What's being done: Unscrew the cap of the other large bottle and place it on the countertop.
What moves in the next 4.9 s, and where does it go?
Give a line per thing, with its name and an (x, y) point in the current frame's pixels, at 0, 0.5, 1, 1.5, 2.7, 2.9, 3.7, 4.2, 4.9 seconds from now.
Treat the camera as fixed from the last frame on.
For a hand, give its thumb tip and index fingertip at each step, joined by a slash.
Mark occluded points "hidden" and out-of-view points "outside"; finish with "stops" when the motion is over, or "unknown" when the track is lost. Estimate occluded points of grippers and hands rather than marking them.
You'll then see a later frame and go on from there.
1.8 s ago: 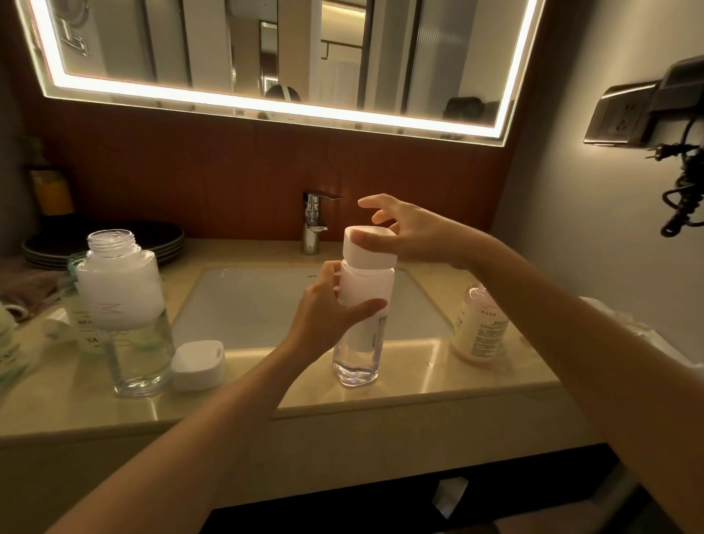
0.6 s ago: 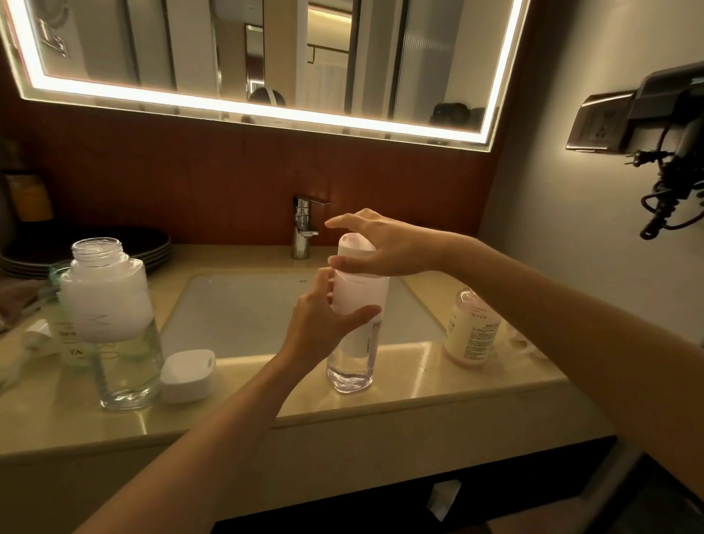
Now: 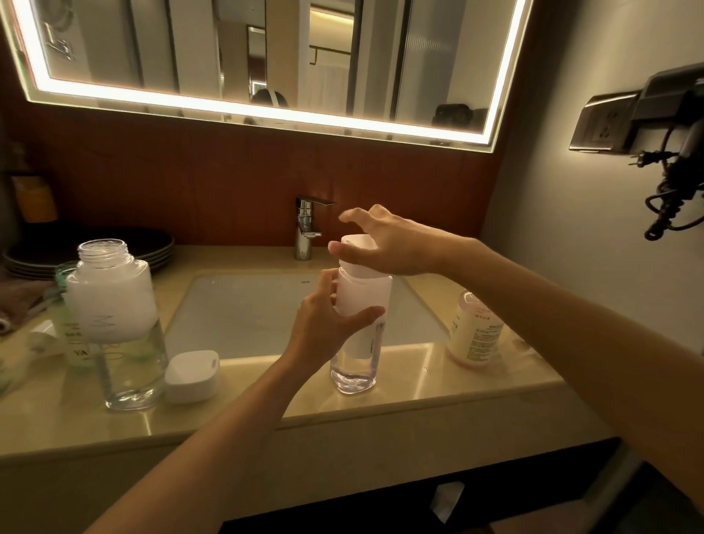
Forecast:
right hand: (328, 246)/(338, 217) (333, 246)/(333, 213) (335, 247)/(333, 214) (333, 253)/(330, 228) (331, 251)/(335, 213) (328, 257)/(337, 232) (329, 256)/(328, 223) (337, 264)/(328, 237) (329, 258)/(324, 218)

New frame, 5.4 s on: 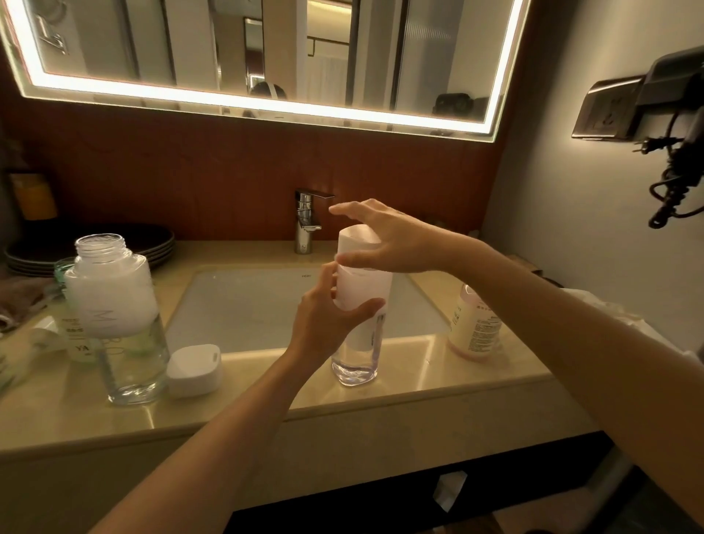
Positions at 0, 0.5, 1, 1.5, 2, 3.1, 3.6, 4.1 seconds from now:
pale square bottle cap: (362, 244) (366, 244) (365, 246) (366, 245) (365, 246) (365, 243) (412, 277) (407, 337)
right hand: (332, 256)/(327, 207) (338, 251)/(331, 205) (344, 253)/(333, 215) (342, 259)/(330, 213) (342, 254)/(330, 214) (334, 250)/(345, 215) (391, 277)/(411, 260) (383, 346)/(397, 317)

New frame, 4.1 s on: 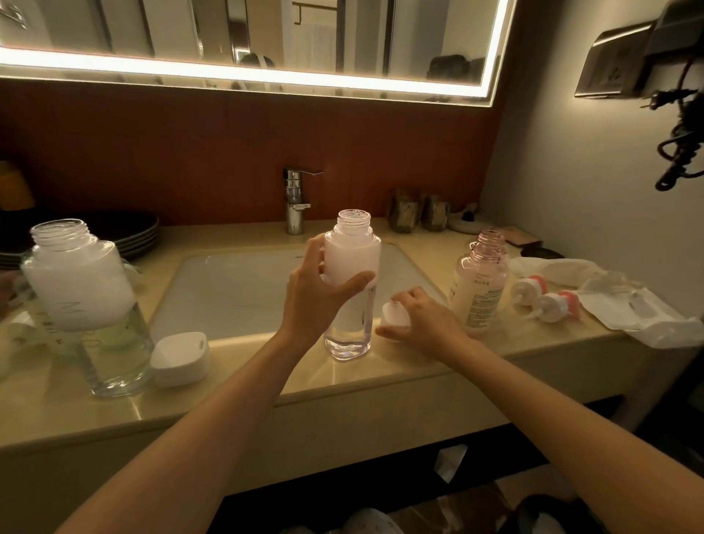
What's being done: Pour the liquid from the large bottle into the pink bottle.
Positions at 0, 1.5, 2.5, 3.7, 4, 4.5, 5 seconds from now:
large clear bottle with pale pink liquid: (350, 290) (300, 275) (296, 247) (301, 236) stops
pale square bottle cap: (397, 316) (422, 321) stops
small pink labeled bottle: (475, 291) (376, 289) (368, 296) stops
left hand: (376, 273)/(336, 233) (331, 261)/(292, 218) (326, 266)/(311, 215) (329, 267)/(334, 212) stops
right hand: (377, 326)/(391, 295) (358, 275)/(391, 241) (337, 294)/(380, 262) stops

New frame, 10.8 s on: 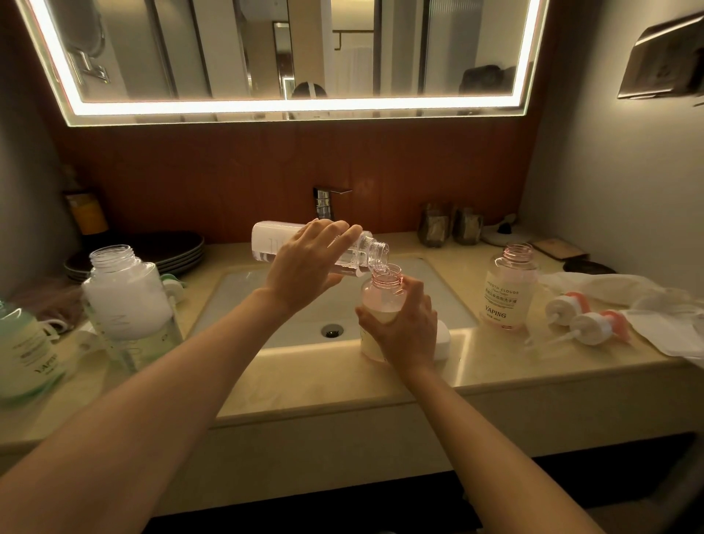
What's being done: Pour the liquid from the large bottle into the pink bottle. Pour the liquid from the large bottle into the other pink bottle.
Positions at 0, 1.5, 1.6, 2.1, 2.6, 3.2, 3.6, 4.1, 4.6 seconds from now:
large clear bottle with pale pink liquid: (319, 247) (319, 246) (319, 246) (319, 245) (319, 244) (319, 243) (320, 265) (314, 262) (384, 289)
small pink labeled bottle: (384, 313) (383, 312) (384, 313) (384, 313) (384, 313) (384, 313) (384, 313) (383, 264) (504, 314)
left hand: (342, 282)/(354, 229) (342, 281)/(355, 228) (341, 281)/(355, 227) (342, 280)/(355, 228) (341, 281)/(356, 228) (342, 281)/(356, 229) (350, 285)/(344, 234) (336, 243)/(299, 206) (406, 264)/(374, 235)
right hand: (355, 307)/(399, 279) (355, 307)/(398, 278) (356, 307)/(398, 277) (355, 308)/(400, 278) (355, 308)/(399, 279) (355, 308)/(400, 279) (356, 305)/(397, 275) (358, 258)/(396, 230) (476, 296)/(524, 275)

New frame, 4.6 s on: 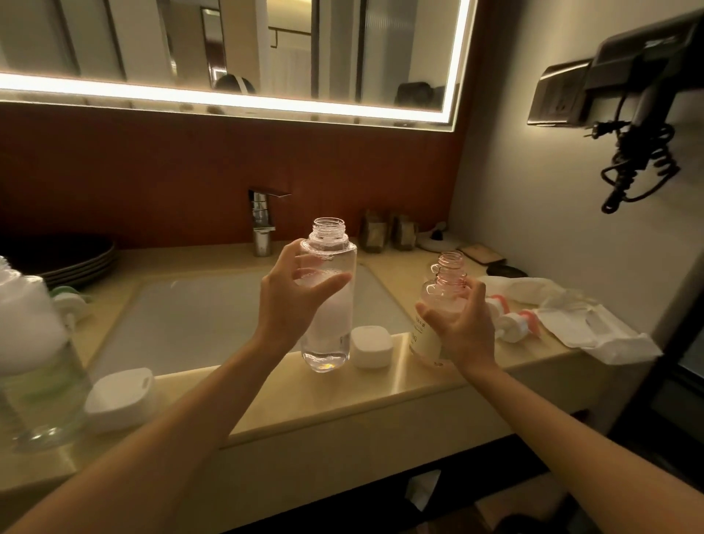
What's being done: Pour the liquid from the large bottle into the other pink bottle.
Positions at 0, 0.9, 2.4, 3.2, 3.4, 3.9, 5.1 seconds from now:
large clear bottle with pale pink liquid: (327, 299) (346, 264) (237, 296) (235, 282) (235, 280) (229, 269) (222, 266)
small pink labeled bottle: (441, 319) (455, 316) stops
small pink labeled bottle: (449, 270) (453, 273) (290, 327) (285, 349) (289, 348) (293, 346) (298, 349)
left hand: (349, 274)/(316, 243) (371, 242)/(332, 214) (270, 280)/(223, 235) (270, 301)/(253, 246) (271, 299)/(256, 246) (263, 297)/(259, 244) (253, 296)/(262, 241)
right hand: (416, 303)/(457, 281) (446, 266)/(457, 253) (288, 286)/(294, 270) (275, 310)/(311, 291) (277, 308)/(312, 290) stops

